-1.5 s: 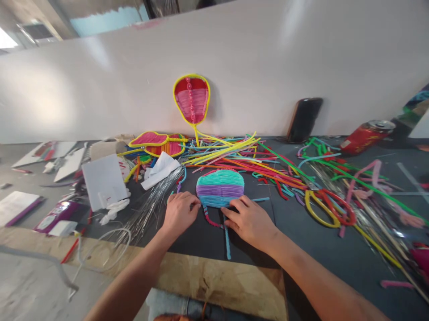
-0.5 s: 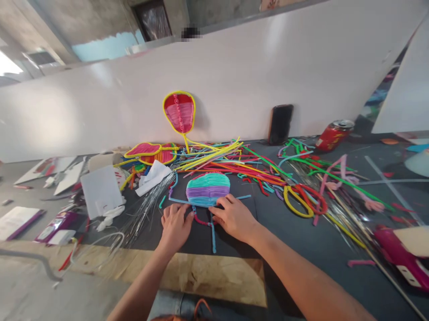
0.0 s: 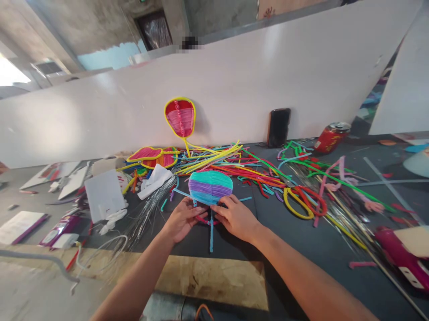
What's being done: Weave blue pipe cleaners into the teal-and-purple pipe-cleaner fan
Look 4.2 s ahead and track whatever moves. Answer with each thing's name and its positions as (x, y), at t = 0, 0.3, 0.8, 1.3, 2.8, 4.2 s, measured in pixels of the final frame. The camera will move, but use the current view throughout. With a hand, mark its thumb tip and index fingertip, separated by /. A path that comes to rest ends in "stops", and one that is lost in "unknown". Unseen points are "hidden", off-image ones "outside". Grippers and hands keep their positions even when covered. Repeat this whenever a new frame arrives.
teal, purple and blue pipe-cleaner fan: (211, 190) (212, 188) (200, 183) (197, 182) (205, 185) (201, 183)
light blue pipe cleaner: (206, 202) (207, 200) (193, 196) (186, 198) (192, 199) (188, 200)
left hand: (203, 208)/(198, 199) (208, 204)/(205, 200) (200, 197)/(198, 197) stops
right hand: (218, 214)/(210, 207) (217, 213)/(210, 205) (221, 204)/(216, 196) (221, 203)/(221, 206) (219, 207)/(216, 210) (220, 200)/(220, 200)

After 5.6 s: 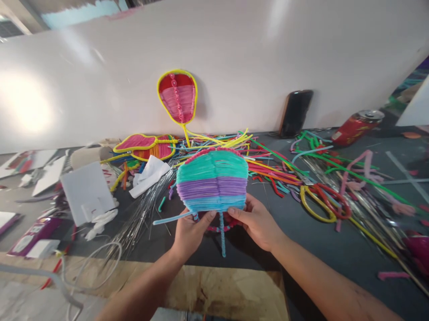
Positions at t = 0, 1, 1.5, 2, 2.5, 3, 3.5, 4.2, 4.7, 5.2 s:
teal, purple and blue pipe-cleaner fan: (213, 187) (210, 184) (215, 186) (214, 187) (213, 187) (209, 187) (213, 187) (212, 189) (212, 189) (204, 185)
light blue pipe cleaner: (199, 210) (196, 206) (201, 209) (200, 212) (198, 207) (195, 206) (197, 206) (197, 207) (197, 208) (190, 206)
right hand: (230, 210)/(231, 200) (233, 204)/(230, 208) (231, 206)/(229, 210) (228, 206)/(227, 211) (226, 208)/(226, 215) (222, 217)/(222, 217) (225, 213)/(222, 217) (226, 211)/(226, 218) (225, 214)/(226, 217) (231, 205)/(233, 213)

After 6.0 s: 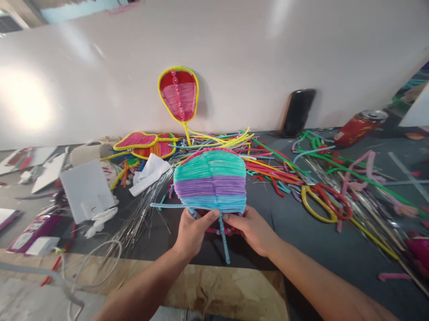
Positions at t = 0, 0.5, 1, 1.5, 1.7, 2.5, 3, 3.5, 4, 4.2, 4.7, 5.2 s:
teal, purple and blue pipe-cleaner fan: (211, 186) (198, 181) (201, 182) (203, 181) (211, 184) (226, 179) (226, 178) (223, 179) stops
light blue pipe cleaner: (195, 207) (186, 204) (187, 206) (188, 200) (196, 203) (195, 197) (197, 198) (196, 198) (196, 196) (197, 198) (199, 198) (203, 200)
left hand: (218, 209)/(214, 202) (209, 201)/(206, 198) (213, 203)/(211, 202) (210, 203)/(207, 198) (217, 208)/(215, 204) (195, 195)/(193, 196) (197, 196)/(193, 197) (199, 196)/(198, 198) (200, 196)/(200, 198) (201, 197)/(200, 199) (201, 196)/(204, 196) (205, 198)/(203, 196)
right hand: (223, 215)/(223, 214) (217, 224)/(213, 206) (217, 221)/(211, 213) (225, 209)/(226, 218) (219, 217)/(224, 230) (227, 207)/(221, 211) (230, 205)/(223, 208) (228, 208)/(222, 211) (229, 208)/(222, 207) (228, 209)/(221, 209) (229, 207)/(221, 207) (226, 209)/(219, 212)

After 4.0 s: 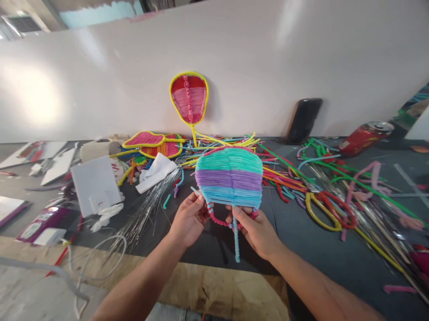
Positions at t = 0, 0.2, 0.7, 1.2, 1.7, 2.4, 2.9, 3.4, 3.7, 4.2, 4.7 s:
teal, purple and blue pipe-cleaner fan: (229, 180) (229, 180) (233, 180) (231, 182) (231, 183) (226, 183) (228, 185) (229, 186) (226, 183) (218, 182) (230, 188)
light blue pipe cleaner: (202, 196) (203, 198) (206, 198) (209, 200) (209, 200) (209, 201) (211, 202) (215, 207) (215, 206) (220, 207) (223, 212)
left hand: (207, 196)/(206, 198) (208, 197)/(206, 199) (208, 196)/(210, 196) (211, 198)/(208, 196) (210, 197)/(209, 195) (210, 199)/(209, 195) (211, 198)/(210, 195) (210, 198)/(209, 194) (209, 197)/(207, 194) (210, 200)/(207, 194) (221, 204)/(217, 201)
right hand: (234, 209)/(227, 208) (233, 210)/(226, 210) (234, 208)/(226, 208) (232, 210)/(224, 213) (231, 210)/(223, 212) (232, 210)/(226, 212) (229, 219)/(227, 213) (229, 219)/(226, 211) (229, 219)/(227, 214) (234, 216)/(230, 204) (231, 217)/(227, 221)

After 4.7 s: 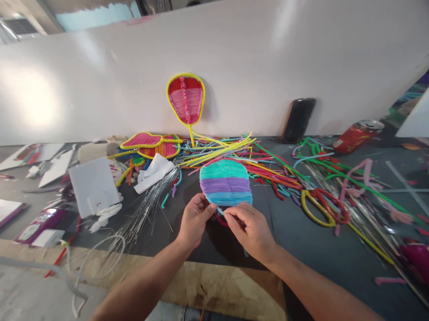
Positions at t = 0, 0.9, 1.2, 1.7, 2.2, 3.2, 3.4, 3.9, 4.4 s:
teal, purple and blue pipe-cleaner fan: (227, 186) (229, 192) (230, 195) (226, 192) (228, 193) (223, 196) (224, 196) (223, 197) (219, 197)
light blue pipe cleaner: (220, 210) (218, 216) (214, 226) (211, 220) (210, 212) (203, 220) (204, 220) (204, 216) (198, 211)
scissors with red and yellow handles: (316, 199) (316, 199) (316, 199) (316, 199) (316, 199) (320, 193) (327, 195) (310, 221) (236, 226)
left hand: (217, 203)/(214, 199) (220, 208)/(219, 202) (222, 216)/(219, 206) (218, 216)/(215, 201) (215, 213)/(212, 204) (194, 229)/(204, 215) (199, 226)/(206, 213) (201, 218)/(209, 217) (196, 213)/(200, 213)
right hand: (228, 215)/(224, 218) (218, 226)/(213, 228) (216, 236)/(212, 229) (252, 191)/(245, 193) (269, 188)/(262, 188) (319, 198)/(324, 184) (326, 198)/(330, 188) (294, 226)/(294, 194) (248, 235)/(237, 217)

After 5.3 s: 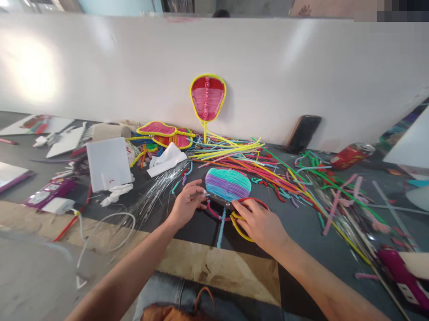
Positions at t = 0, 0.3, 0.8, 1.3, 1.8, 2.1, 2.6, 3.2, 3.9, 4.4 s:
teal, purple and blue pipe-cleaner fan: (227, 187) (227, 187) (227, 188) (228, 188) (228, 188) (228, 188) (230, 184) (231, 180) (234, 172) (234, 170)
scissors with red and yellow handles: (231, 209) (231, 208) (230, 210) (283, 196) (290, 204) stops
left hand: (207, 194)/(206, 195) (207, 194)/(206, 195) (207, 195)/(206, 194) (197, 188)/(197, 190) (237, 217)/(241, 221) (204, 185)/(208, 179) (211, 183)/(212, 189) (218, 192)/(218, 188) (217, 188)/(217, 182) (234, 207)/(223, 195)
right hand: (240, 218)/(233, 202) (239, 219)/(233, 203) (238, 220)/(231, 205) (286, 202)/(289, 189) (236, 220)/(226, 216) (278, 184)/(273, 171) (250, 200)/(248, 202) (256, 196)/(254, 192) (249, 198)/(247, 204) (249, 197)/(245, 201)

